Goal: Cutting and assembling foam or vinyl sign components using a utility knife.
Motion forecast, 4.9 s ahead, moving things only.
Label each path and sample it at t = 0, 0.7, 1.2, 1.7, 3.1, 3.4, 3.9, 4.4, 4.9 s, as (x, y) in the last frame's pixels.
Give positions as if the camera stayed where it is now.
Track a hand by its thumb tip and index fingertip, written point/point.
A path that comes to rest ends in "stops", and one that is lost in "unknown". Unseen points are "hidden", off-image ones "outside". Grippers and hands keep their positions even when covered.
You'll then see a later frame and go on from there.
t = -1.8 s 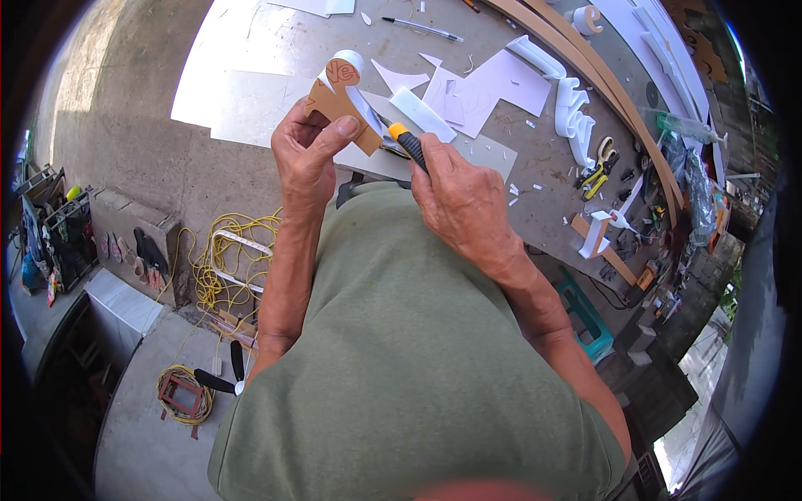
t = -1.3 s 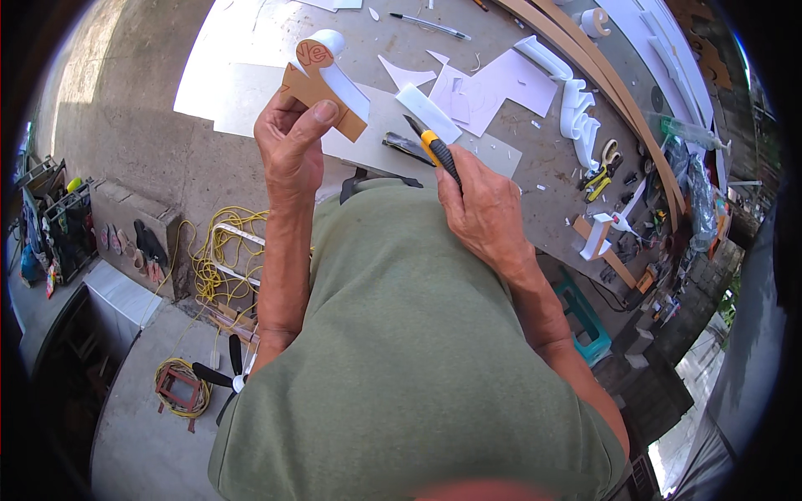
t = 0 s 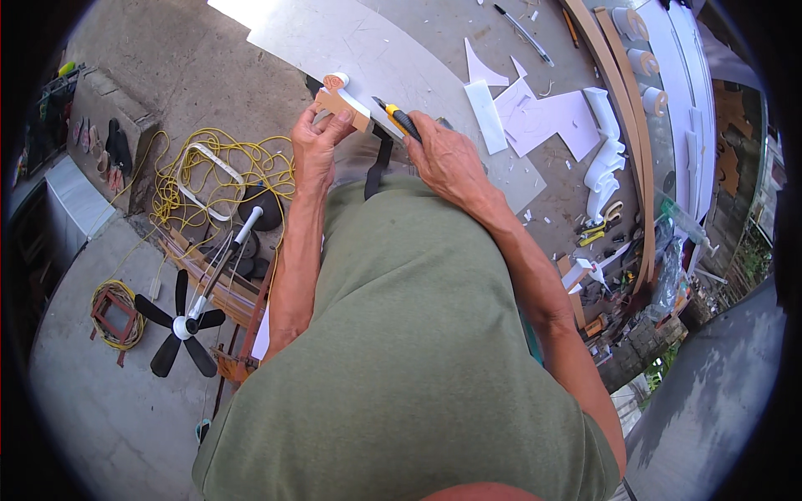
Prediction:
yellow and black utility knife: (400, 119) (373, 106) (370, 104) (369, 104) (377, 118) (384, 123) (388, 124) (384, 121) (380, 119)
right hand: (407, 143)/(413, 127) (382, 125)/(391, 115) (383, 122)/(393, 116) (381, 126)/(392, 116) (403, 142)/(403, 130) (409, 148)/(408, 133) (400, 147)/(407, 133) stops

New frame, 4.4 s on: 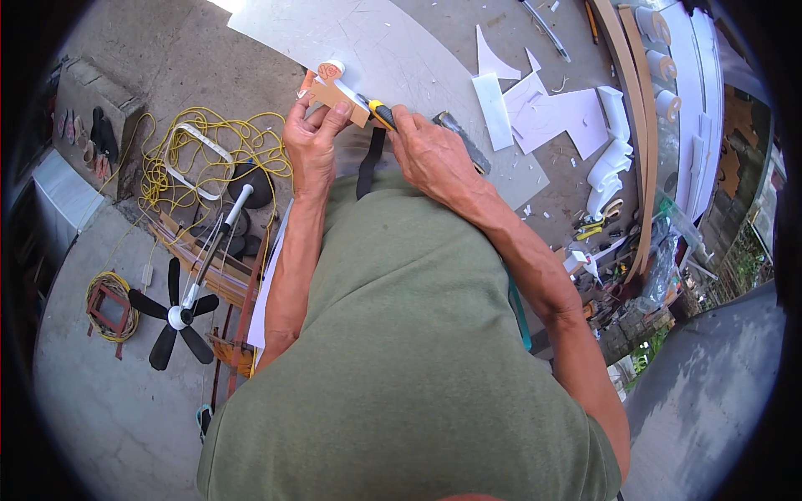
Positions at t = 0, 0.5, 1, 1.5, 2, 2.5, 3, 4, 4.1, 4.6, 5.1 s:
yellow and black utility knife: (382, 113) (379, 110) (381, 113) (387, 120) (399, 128) (394, 118) (369, 98) (366, 93) (364, 92) (365, 95) (369, 100)
right hand: (393, 138)/(404, 123) (399, 138)/(404, 124) (401, 140)/(406, 128) (398, 147)/(407, 133) (415, 154)/(419, 141) (406, 146)/(415, 127) (380, 123)/(392, 110) (375, 115)/(392, 111) (375, 114)/(392, 111) (378, 116)/(392, 110) (386, 123)/(396, 113)

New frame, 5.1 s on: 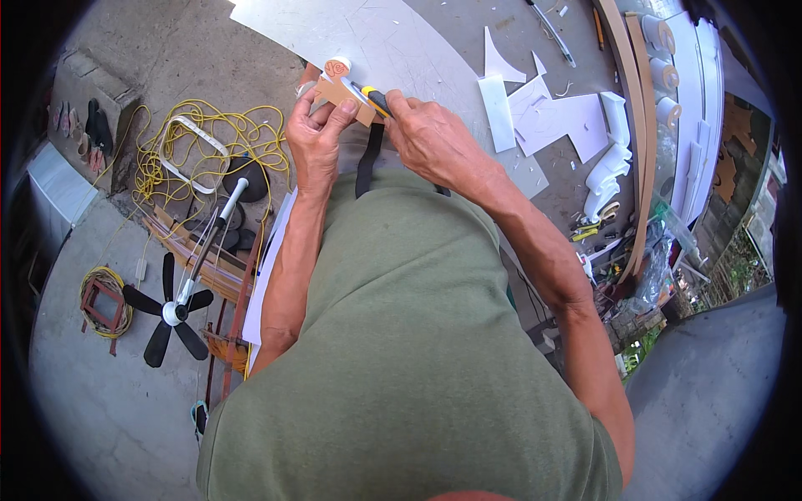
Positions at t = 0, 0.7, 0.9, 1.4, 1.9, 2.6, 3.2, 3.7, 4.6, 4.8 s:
white and brown 3D sign letter: (342, 91) (350, 96) (398, 104) (430, 111) (351, 96) stops
yellow and black utility knife: (375, 98) (464, 130) (484, 124) (500, 126) (418, 116) (449, 119) (404, 109) (394, 103) stops
left hand: (351, 102)/(333, 84) (332, 115)/(348, 74) (385, 131)/(393, 75) (430, 136)/(422, 77) (361, 110)/(341, 84) (359, 105)/(335, 84) (361, 104)/(345, 83) stops
right hand: (391, 122)/(401, 112) (452, 138)/(451, 123) (449, 138)/(461, 116) (465, 140)/(475, 115) (424, 141)/(428, 119) (458, 114)/(446, 130) (418, 134)/(425, 120) (412, 132)/(404, 95) (405, 136)/(402, 101) (406, 136)/(406, 100)

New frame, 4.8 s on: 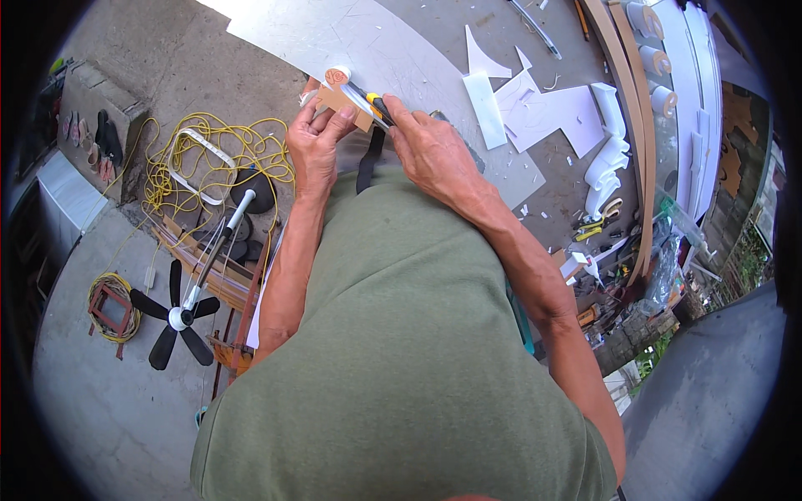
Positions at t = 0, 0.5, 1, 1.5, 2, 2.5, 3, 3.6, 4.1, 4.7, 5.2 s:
yellow and black utility knife: (378, 105) (376, 106) (377, 101) (375, 102) (375, 104) (377, 106) (382, 114) (381, 118) (384, 122) (390, 127) (399, 135)
right hand: (394, 136)/(393, 101) (391, 133)/(388, 101) (393, 125)/(388, 101) (393, 126)/(384, 104) (397, 127)/(384, 100) (400, 132)/(387, 103) (404, 140)/(393, 109) (416, 153)/(396, 113) (417, 159)/(398, 118) (428, 170)/(407, 125) (433, 175)/(413, 128)

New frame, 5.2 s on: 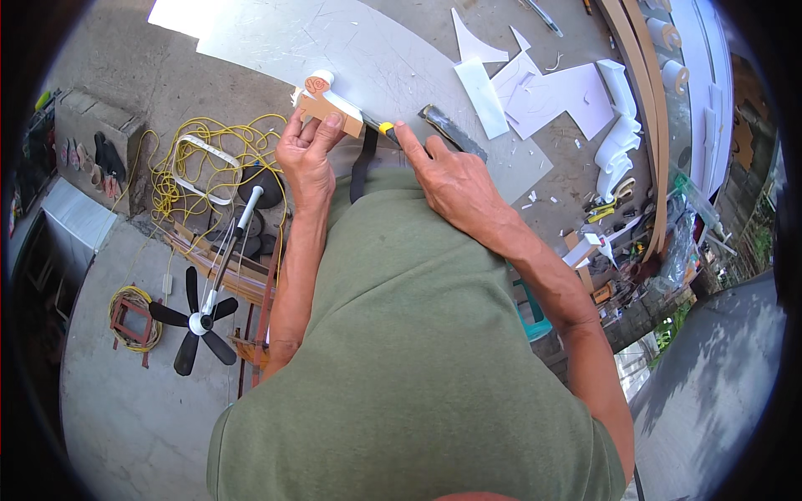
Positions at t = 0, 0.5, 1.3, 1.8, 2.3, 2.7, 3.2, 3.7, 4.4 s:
white and brown 3D sign letter: (327, 104) (328, 102) (327, 102) (327, 102) (328, 102) (326, 101) (327, 102) (325, 107) (349, 121)
yellow and black utility knife: (391, 133) (394, 135) (382, 120) (380, 116) (366, 107) (362, 107) (368, 113) (437, 89) (443, 145)
left hand: (335, 116)/(315, 97) (336, 115)/(317, 94) (334, 115)/(319, 93) (335, 115)/(319, 92) (336, 114)/(320, 94) (335, 114)/(319, 93) (337, 114)/(320, 93) (326, 126)/(320, 96) (299, 144)/(346, 101)
right hand: (432, 171)/(405, 124) (434, 172)/(409, 128) (403, 148)/(395, 113) (400, 147)/(395, 107) (383, 135)/(376, 99) (380, 135)/(375, 101) (405, 146)/(386, 106) (431, 109)/(438, 83) (462, 164)/(433, 120)

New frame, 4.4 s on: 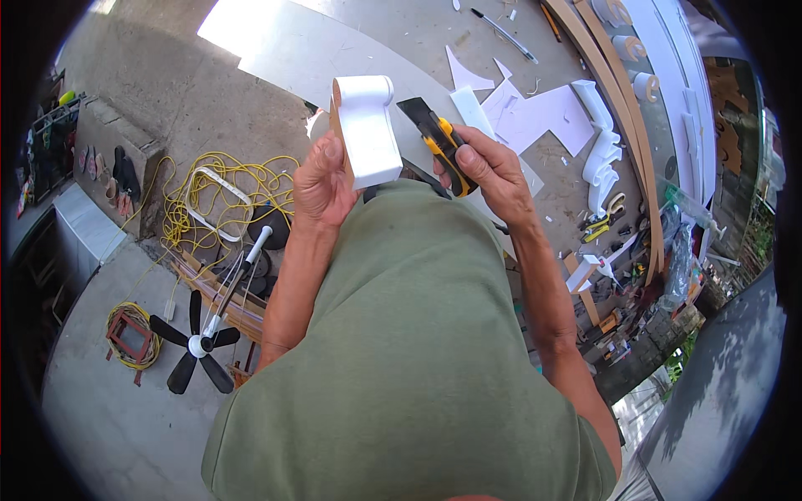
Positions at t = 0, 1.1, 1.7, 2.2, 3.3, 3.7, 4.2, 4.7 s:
white and brown 3D sign letter: (365, 129) (386, 138) (390, 134) (392, 136) (418, 99) (439, 106) (448, 120) (434, 122)
yellow and black utility knife: (441, 144) (454, 162) (456, 163) (457, 171) (472, 131) (481, 132) (494, 146) (484, 148)
left hand: (324, 141)/(362, 116) (333, 147)/(398, 129) (340, 138)/(395, 122) (350, 143)/(398, 123) (425, 114)/(411, 84) (444, 121)/(416, 83) (417, 128)/(419, 74) (406, 140)/(399, 87)
right hand: (456, 154)/(432, 128) (470, 152)/(449, 163) (469, 152)/(452, 166) (468, 161)/(460, 182) (448, 141)/(444, 124) (453, 145)/(448, 123) (475, 169)/(451, 138) (471, 164)/(448, 147)

